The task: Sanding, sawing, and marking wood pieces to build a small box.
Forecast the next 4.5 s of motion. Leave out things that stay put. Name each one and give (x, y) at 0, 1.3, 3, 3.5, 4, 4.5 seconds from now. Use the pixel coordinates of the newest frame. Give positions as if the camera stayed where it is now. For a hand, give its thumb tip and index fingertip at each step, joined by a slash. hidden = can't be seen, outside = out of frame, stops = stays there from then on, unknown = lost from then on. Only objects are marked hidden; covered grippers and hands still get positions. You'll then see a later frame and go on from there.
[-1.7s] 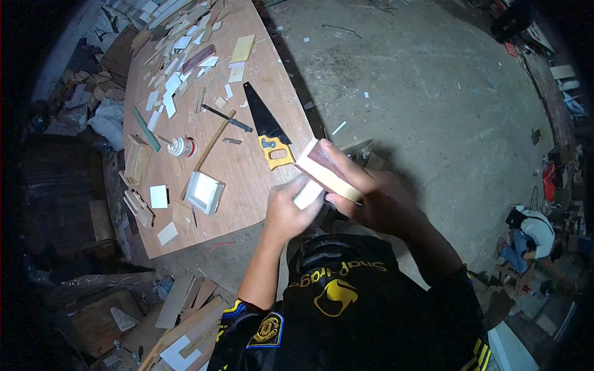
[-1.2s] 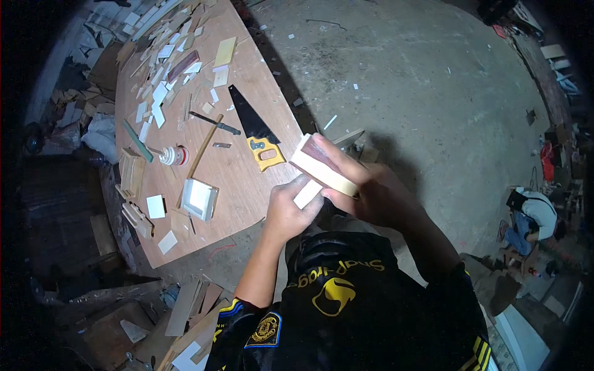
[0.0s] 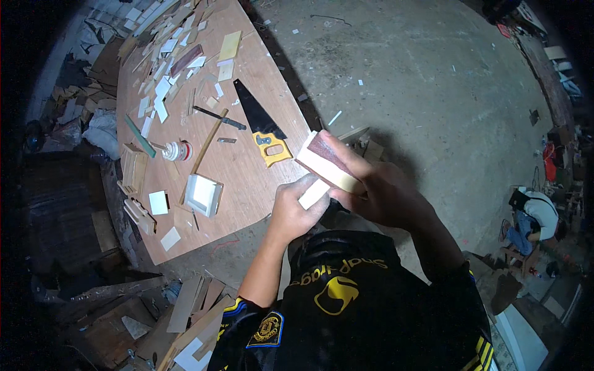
wooden sanding block with reddish sandpaper: (329, 163) (325, 170) (329, 149) (331, 154) (336, 158) (330, 162)
long white wood piece: (314, 194) (302, 186) (313, 184) (317, 191) (315, 188) (295, 177)
left hand: (327, 195)/(325, 178) (321, 186)/(317, 174) (326, 183)/(322, 169) (327, 190)/(325, 174) (326, 188)/(325, 174) (321, 185)/(320, 175)
right hand: (341, 198)/(329, 138) (335, 205)/(327, 141) (340, 184)/(330, 120) (343, 194)/(333, 129) (345, 196)/(336, 139) (335, 199)/(327, 143)

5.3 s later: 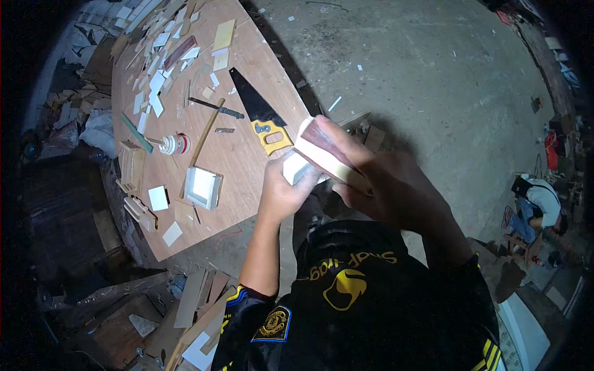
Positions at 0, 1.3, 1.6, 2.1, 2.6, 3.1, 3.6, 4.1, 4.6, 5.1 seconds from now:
wooden sanding block with reddish sandpaper: (329, 155) (362, 149) (324, 156) (313, 177) (321, 170) (316, 173) (323, 159) (328, 154) (323, 169) (331, 148)
long white wood piece: (297, 168) (283, 192) (288, 187) (296, 195) (298, 186) (303, 190) (306, 182) (307, 181) (303, 186) (310, 177)
left hand: (324, 176)/(323, 167) (283, 168)/(297, 174) (302, 180)/(305, 176) (311, 190)/(304, 176) (317, 184)/(312, 169) (320, 184)/(315, 173) (322, 184)/(318, 172) (321, 182)/(317, 168) (323, 184)/(318, 170) (328, 185)/(324, 172)
right hand: (340, 191)/(317, 122) (360, 176)/(362, 112) (331, 188)/(325, 122) (322, 205)/(299, 146) (328, 200)/(302, 133) (335, 205)/(307, 144) (334, 194)/(311, 136) (337, 200)/(310, 140) (337, 202)/(310, 145) (340, 193)/(315, 134)

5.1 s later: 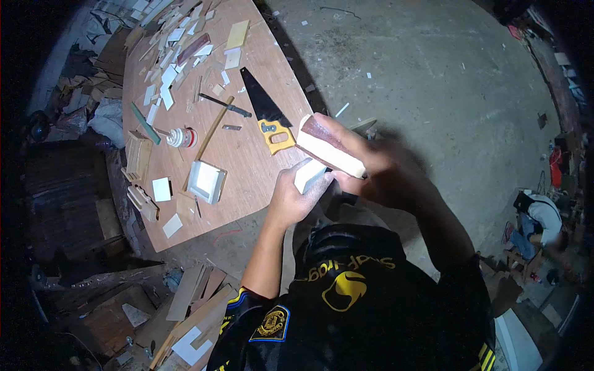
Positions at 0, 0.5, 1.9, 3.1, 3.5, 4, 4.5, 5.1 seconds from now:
wooden sanding block with reddish sandpaper: (329, 147) (316, 164) (305, 161) (314, 146) (328, 154) (327, 153) (322, 158) (329, 159)
long white wood piece: (309, 175) (299, 186) (288, 185) (304, 177) (298, 170) (297, 170) (294, 170) (308, 176)
left hand: (326, 184)/(323, 172) (318, 183)/(315, 173) (311, 183)/(307, 175) (321, 180)/(319, 166) (319, 175)/(317, 161) (318, 176)/(316, 163) (318, 177)/(315, 165) (322, 178)/(320, 167)
right hand: (336, 191)/(315, 132) (328, 187)/(306, 133) (322, 185)/(298, 133) (330, 178)/(312, 119) (335, 182)/(320, 119) (336, 185)/(322, 126) (335, 187)/(321, 129) (338, 187)/(325, 131)

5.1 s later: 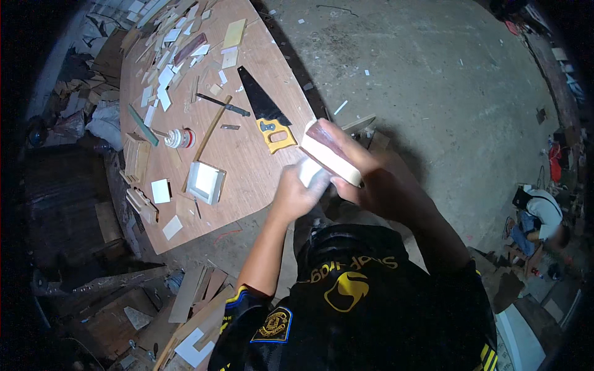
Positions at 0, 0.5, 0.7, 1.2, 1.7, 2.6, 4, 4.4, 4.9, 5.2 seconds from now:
wooden sanding block with reddish sandpaper: (330, 154) (334, 145) (357, 117) (305, 175) (273, 169) (215, 177) (215, 177) (240, 164) (134, 211) (169, 164)
long white wood piece: (309, 173) (307, 167) (274, 175) (246, 206) (225, 210) (220, 165) (211, 194) (199, 204) (195, 204) (187, 201)
left hand: (323, 174)/(321, 162) (326, 172)/(323, 162) (300, 171)/(296, 171) (236, 183)/(252, 180) (207, 194)/(215, 193) (202, 191)/(210, 184) (196, 202)/(192, 199) (200, 200)/(191, 195) (191, 200)/(196, 190) (183, 206)/(196, 198)
right hand: (340, 182)/(325, 125) (341, 174)/(330, 114) (366, 147)/(357, 93) (318, 189)/(309, 159) (283, 180)/(270, 156) (222, 169)/(220, 163) (254, 182)/(246, 176) (260, 170)/(258, 145) (186, 196)/(160, 190) (209, 153)/(199, 142)

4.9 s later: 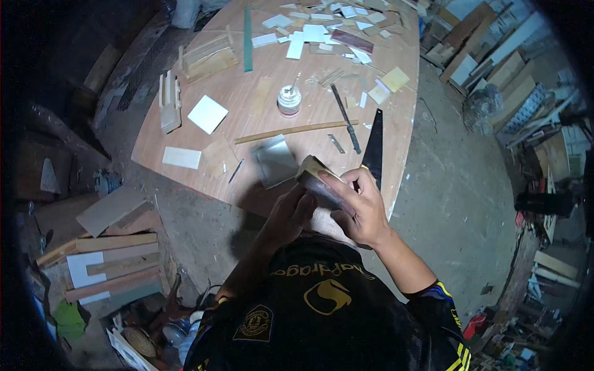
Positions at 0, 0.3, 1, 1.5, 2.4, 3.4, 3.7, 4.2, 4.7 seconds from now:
wooden sanding block with reddish sandpaper: (322, 182) (380, 178) (410, 208) (481, 270) (467, 300) (434, 299) (445, 294) (460, 276) (458, 285)
long white wood piece: (304, 200) (328, 204) (365, 221) (379, 248) (391, 308) (384, 301) (376, 290) (384, 293) (387, 283)
left hand: (309, 195)/(315, 188) (323, 206)/(336, 209) (358, 221)/(366, 224) (393, 222)/(395, 229) (403, 279)/(407, 299) (383, 311)/(377, 303) (376, 298)/(376, 285) (390, 302)/(385, 280) (393, 297)/(386, 273)
right hand: (338, 203)/(328, 173) (377, 187)/(375, 168) (390, 227)/(392, 211) (470, 269)/(465, 231) (442, 282)/(450, 268) (415, 284)/(414, 270) (412, 288)/(417, 275) (442, 267)/(442, 247) (434, 275)/(432, 259)

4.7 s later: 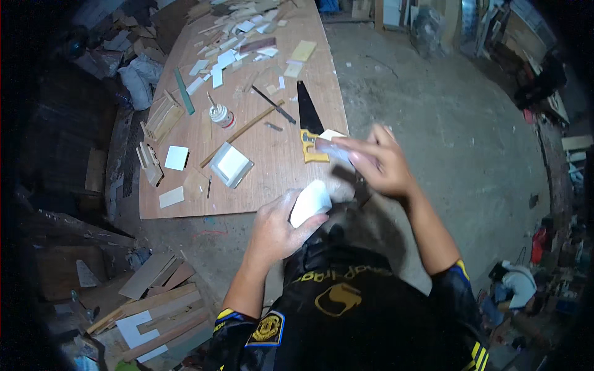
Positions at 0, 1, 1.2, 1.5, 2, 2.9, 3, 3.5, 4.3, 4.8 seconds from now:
wooden sanding block with reddish sandpaper: (340, 148) (368, 168) (325, 192) (338, 174) (372, 154) (315, 189) (308, 189) (299, 183) (250, 174) (278, 165)
long white wood piece: (310, 203) (311, 215) (317, 220) (314, 219) (279, 207) (258, 213) (253, 205) (218, 202) (200, 185) (222, 190)
left hand: (325, 217)/(308, 195) (323, 231)/(309, 206) (322, 237)/(317, 217) (313, 230)/(315, 213) (251, 175)/(291, 186) (227, 184)/(269, 187) (219, 183)/(263, 177) (183, 201)/(211, 173) (179, 182)/(193, 170) (207, 194)/(212, 194)
right hand: (346, 168)/(335, 153) (363, 193)/(353, 173) (339, 217)/(325, 195) (336, 195)/(324, 173) (406, 155)/(377, 136) (356, 177)/(335, 165) (350, 177)/(330, 166) (319, 177)/(314, 173) (273, 179)/(270, 172) (290, 178)/(300, 164)

